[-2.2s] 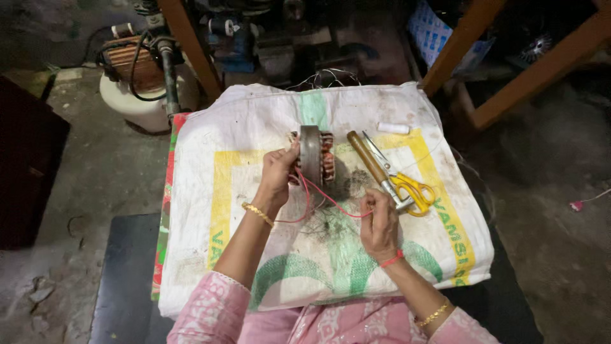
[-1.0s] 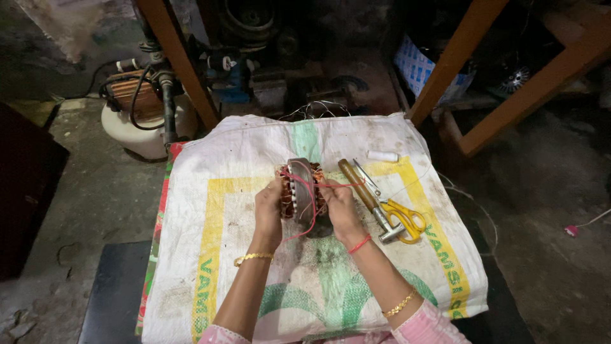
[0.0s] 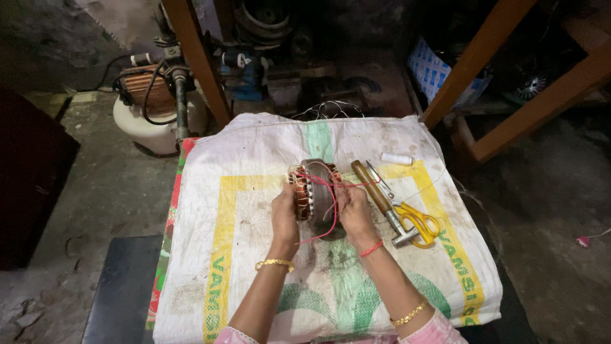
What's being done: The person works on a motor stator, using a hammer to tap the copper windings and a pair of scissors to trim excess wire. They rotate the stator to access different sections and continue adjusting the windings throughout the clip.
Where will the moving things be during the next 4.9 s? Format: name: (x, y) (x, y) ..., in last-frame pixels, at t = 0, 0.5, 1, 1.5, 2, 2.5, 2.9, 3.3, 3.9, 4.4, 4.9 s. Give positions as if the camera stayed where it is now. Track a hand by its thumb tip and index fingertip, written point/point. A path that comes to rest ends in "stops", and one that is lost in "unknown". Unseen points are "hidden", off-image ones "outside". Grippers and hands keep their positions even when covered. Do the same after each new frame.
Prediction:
motor stator with copper windings: (316, 190) (317, 190) (316, 187) (313, 185) (310, 178) (319, 191) stops
left hand: (285, 181)/(307, 192) (296, 187)/(304, 188) (297, 180)/(306, 185) (296, 184)/(301, 197) (300, 184)/(305, 187) (304, 177)/(307, 188) (288, 178)/(296, 198) (292, 185)/(307, 188) (303, 183)/(311, 195) (285, 188)/(309, 194) (303, 188)/(305, 186)
right hand: (337, 188)/(331, 194) (346, 186)/(337, 180) (337, 173)/(330, 177) (344, 182)/(338, 182) (335, 178)/(329, 184) (343, 172)/(332, 173) (346, 180)/(335, 184) (338, 182)/(328, 187) (335, 184)/(327, 191) (340, 187)/(327, 188) (339, 189)/(325, 188)

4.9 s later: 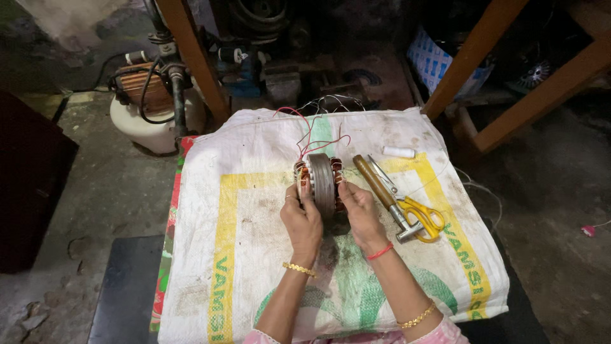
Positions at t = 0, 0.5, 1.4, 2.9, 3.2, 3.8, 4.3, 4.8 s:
left hand: (304, 186)/(306, 183) (303, 189)/(305, 192) (304, 196)/(310, 197) (295, 200)/(306, 198) (298, 201)/(304, 196) (318, 208)/(309, 195) (315, 206)/(306, 201) (347, 164)/(323, 150)
right hand: (341, 186)/(326, 186) (339, 184)/(327, 190) (337, 191)/(330, 189) (340, 203)/(351, 188) (335, 203)/(344, 194) (335, 204)/(341, 197) (330, 205)/(339, 200) (324, 233)/(328, 219)

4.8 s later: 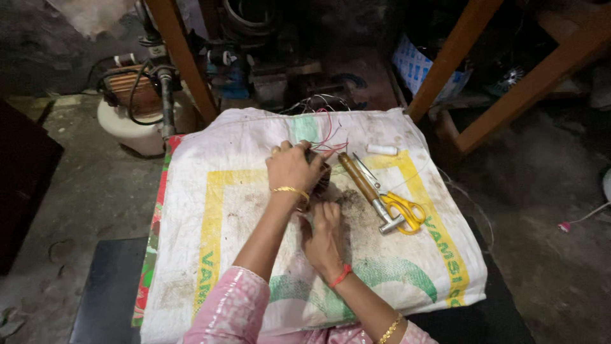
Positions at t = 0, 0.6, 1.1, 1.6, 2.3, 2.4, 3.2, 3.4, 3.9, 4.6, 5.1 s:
left hand: (331, 157)/(308, 144) (319, 158)/(314, 150) (325, 156)/(320, 149) (329, 163)/(323, 154) (332, 164)/(324, 154) (333, 165)/(325, 155) stops
right hand: (311, 225)/(315, 211) (325, 213)/(315, 189) (331, 209)/(323, 204) (319, 212)/(317, 206) (332, 213)/(325, 203) (334, 215)/(324, 202) (330, 210)/(318, 191) (329, 214)/(319, 196) (325, 212)/(315, 199) (309, 209)/(309, 207) (308, 214)/(310, 211)

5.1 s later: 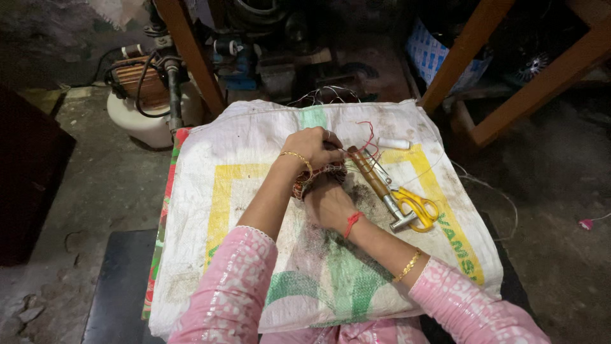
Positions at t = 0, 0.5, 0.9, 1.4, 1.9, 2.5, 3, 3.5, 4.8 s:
motor stator with copper windings: (320, 169) (320, 171) (317, 174) (316, 172) (317, 171) (332, 173) (320, 175) (314, 172) (325, 163)
left hand: (343, 157)/(337, 147) (345, 156)/(335, 146) (341, 158)/(336, 146) (337, 161)/(337, 148) (340, 159)/(337, 148) (355, 156)/(345, 148) (313, 119)/(305, 93) (250, 178)/(279, 159) (252, 167)/(286, 155)
right hand: (315, 205)/(317, 202) (313, 203)/(312, 197) (341, 240)/(332, 229) (343, 241)/(338, 235) (342, 239)/(335, 233) (343, 237)/(342, 235) (331, 189)/(333, 136) (322, 191)/(333, 153) (339, 158)/(348, 142)

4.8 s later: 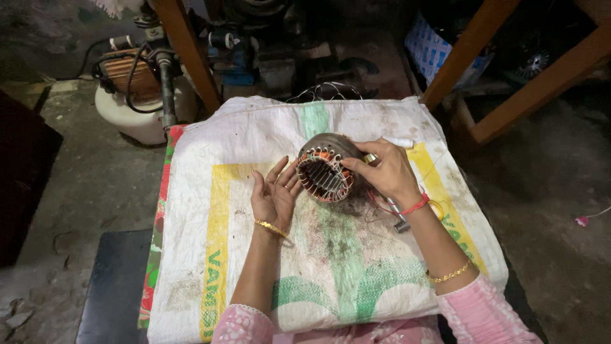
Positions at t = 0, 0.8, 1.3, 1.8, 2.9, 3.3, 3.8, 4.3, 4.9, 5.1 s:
motor stator with copper windings: (329, 167) (325, 166) (323, 165) (328, 170) (335, 177) (335, 176) (333, 177) (333, 179) (330, 180) (328, 178)
left hand: (252, 170)/(287, 157) (255, 168)/(291, 157) (254, 169)/(290, 159) (255, 169)/(290, 160) (260, 169)/(291, 161) (258, 169)/(291, 160) (258, 169)/(289, 161) (259, 170)/(289, 161) (268, 171)/(291, 161) (257, 172)/(287, 159)
right hand: (345, 163)/(354, 146) (333, 161)/(347, 145) (331, 158)/(345, 142) (342, 167)/(351, 151) (354, 180)/(360, 157) (355, 181)/(360, 159) (353, 181)/(359, 159) (352, 183)/(360, 159) (321, 196)/(320, 136) (321, 182)/(318, 127)

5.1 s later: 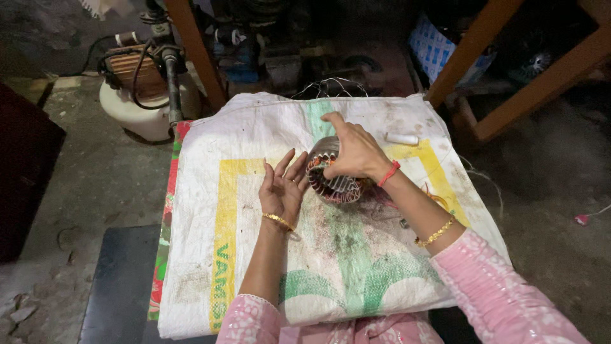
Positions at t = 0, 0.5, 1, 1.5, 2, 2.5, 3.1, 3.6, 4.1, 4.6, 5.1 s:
motor stator with copper windings: (336, 169) (332, 157) (334, 156) (333, 157) (310, 159) (304, 182) (306, 185) (310, 182) stops
left hand: (265, 163)/(294, 151) (257, 162)/(291, 149) (260, 160)/(294, 148) (261, 161)/(295, 150) (273, 163)/(274, 157) (285, 162)/(285, 164) (275, 153)/(287, 157) (277, 145)/(296, 151) (272, 150)/(280, 144) (276, 153)/(284, 144) (276, 154)/(283, 144)
right hand: (329, 173)/(326, 118) (333, 175)/(350, 111) (336, 175)/(342, 120) (336, 173)/(341, 120) (306, 175)/(323, 120) (294, 218)/(300, 164) (336, 182)/(333, 168) (340, 182)/(341, 169) (326, 169)/(330, 153) (327, 166)/(336, 162) (318, 167)/(332, 163)

